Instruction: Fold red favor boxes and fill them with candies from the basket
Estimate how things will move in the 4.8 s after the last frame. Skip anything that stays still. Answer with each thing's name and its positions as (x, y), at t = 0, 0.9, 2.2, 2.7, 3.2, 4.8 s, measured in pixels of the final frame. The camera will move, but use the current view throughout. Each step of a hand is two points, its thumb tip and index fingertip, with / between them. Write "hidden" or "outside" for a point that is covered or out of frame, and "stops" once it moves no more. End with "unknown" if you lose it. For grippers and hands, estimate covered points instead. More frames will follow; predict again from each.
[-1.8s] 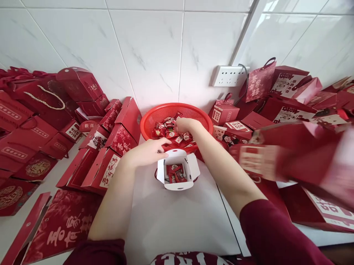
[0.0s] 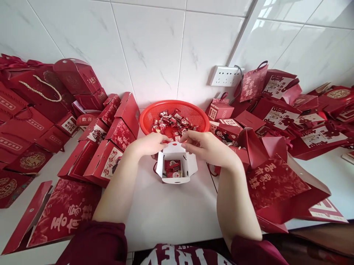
red favor box with gold round emblem and cord handle: (175, 165) (176, 167) hidden (71, 105) (83, 108) (87, 105)
left hand: (171, 146)/(173, 146) (167, 161)/(170, 153) unknown
right hand: (185, 145)/(183, 146) (185, 183)/(182, 158) (194, 174)/(193, 158) (190, 174)/(184, 161) (189, 173)/(181, 166) (191, 170)/(185, 165)

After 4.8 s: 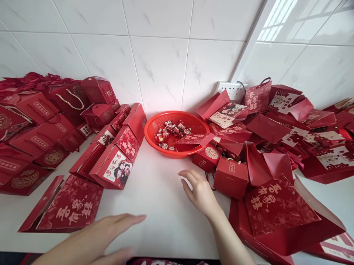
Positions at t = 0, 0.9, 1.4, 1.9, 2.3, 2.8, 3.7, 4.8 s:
red floral favor box with gold lettering: (194, 141) (194, 127) (188, 189) (167, 178) (167, 177) (170, 188) (165, 177) (168, 166)
left hand: (134, 243)/(144, 216) (176, 174)/(180, 176) (169, 157)/(171, 157) (169, 166)/(175, 157) (163, 166)/(180, 159) (157, 181)/(173, 176) (153, 180)/(173, 161) (166, 172)/(172, 154)
right hand: (186, 180)/(180, 174) (213, 131)/(208, 126) (192, 164)/(186, 169) (185, 160)/(177, 166) (181, 161)/(181, 174) (184, 185)/(179, 175) (173, 178)/(180, 176) unknown

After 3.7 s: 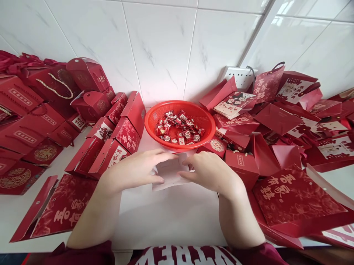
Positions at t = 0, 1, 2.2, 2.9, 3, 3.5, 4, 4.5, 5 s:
red floral favor box with gold lettering: (173, 172) (175, 160) (174, 163) (174, 163) (174, 163) (174, 163) (173, 165) (172, 167) (171, 168)
red candy with white character label: hidden hidden (183, 127) (172, 134) (173, 134) (186, 133) (182, 150) (183, 145) (183, 143)
left hand: (160, 176)/(181, 155) (173, 167)/(178, 148) (174, 144)/(168, 148) (164, 133)/(161, 141) (164, 134)/(161, 138) (168, 150)/(171, 153) (173, 185)/(181, 153) unknown

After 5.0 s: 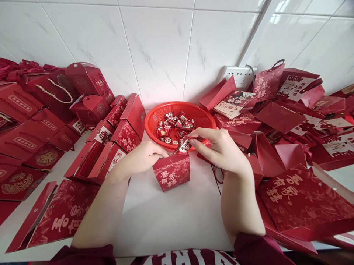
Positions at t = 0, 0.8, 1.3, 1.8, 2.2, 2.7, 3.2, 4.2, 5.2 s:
red floral favor box with gold lettering: (172, 172) (177, 165) (177, 167) (181, 166) (177, 168) (177, 171) (177, 171) (177, 171) hidden
red and gold wrapped candy: hidden hidden hidden hidden hidden (170, 122) (181, 139) (181, 130) (183, 152)
left hand: (161, 156)/(169, 166) (176, 177)/(173, 154) (173, 162)/(177, 156) (175, 157)/(180, 158) (168, 161)/(180, 159) (171, 150)/(169, 155) (172, 132)/(176, 139) (173, 129)/(174, 147) unknown
right hand: (193, 140)/(192, 146) (189, 143)/(185, 148) (188, 150)/(182, 152) (169, 134)/(166, 136) (161, 139)/(158, 134) (166, 124)/(165, 119) (188, 126)/(167, 135) (192, 119)/(187, 144) (189, 154)/(186, 150)

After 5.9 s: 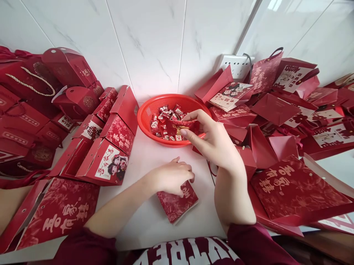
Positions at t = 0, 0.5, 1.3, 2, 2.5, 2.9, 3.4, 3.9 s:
red floral favor box with gold lettering: (178, 200) (175, 154) (172, 159) (174, 164) (174, 164) (172, 171) (174, 167) (174, 165)
red and gold wrapped candy: (183, 127) (202, 116) (176, 139) (174, 155) hidden hidden hidden hidden
left hand: (184, 190)/(190, 185) (172, 147)/(165, 153) (163, 158)/(158, 159) (164, 176)/(175, 145) (165, 177)/(175, 152) (164, 178)/(168, 165) (168, 162)/(169, 151) (169, 162)/(174, 152)
right hand: (184, 130)/(183, 123) (205, 122)/(208, 114) (182, 142)/(181, 140) (179, 155)/(179, 152) (182, 157)/(178, 157) (189, 172)/(186, 173) (177, 128)/(173, 133) (169, 136)/(170, 134)

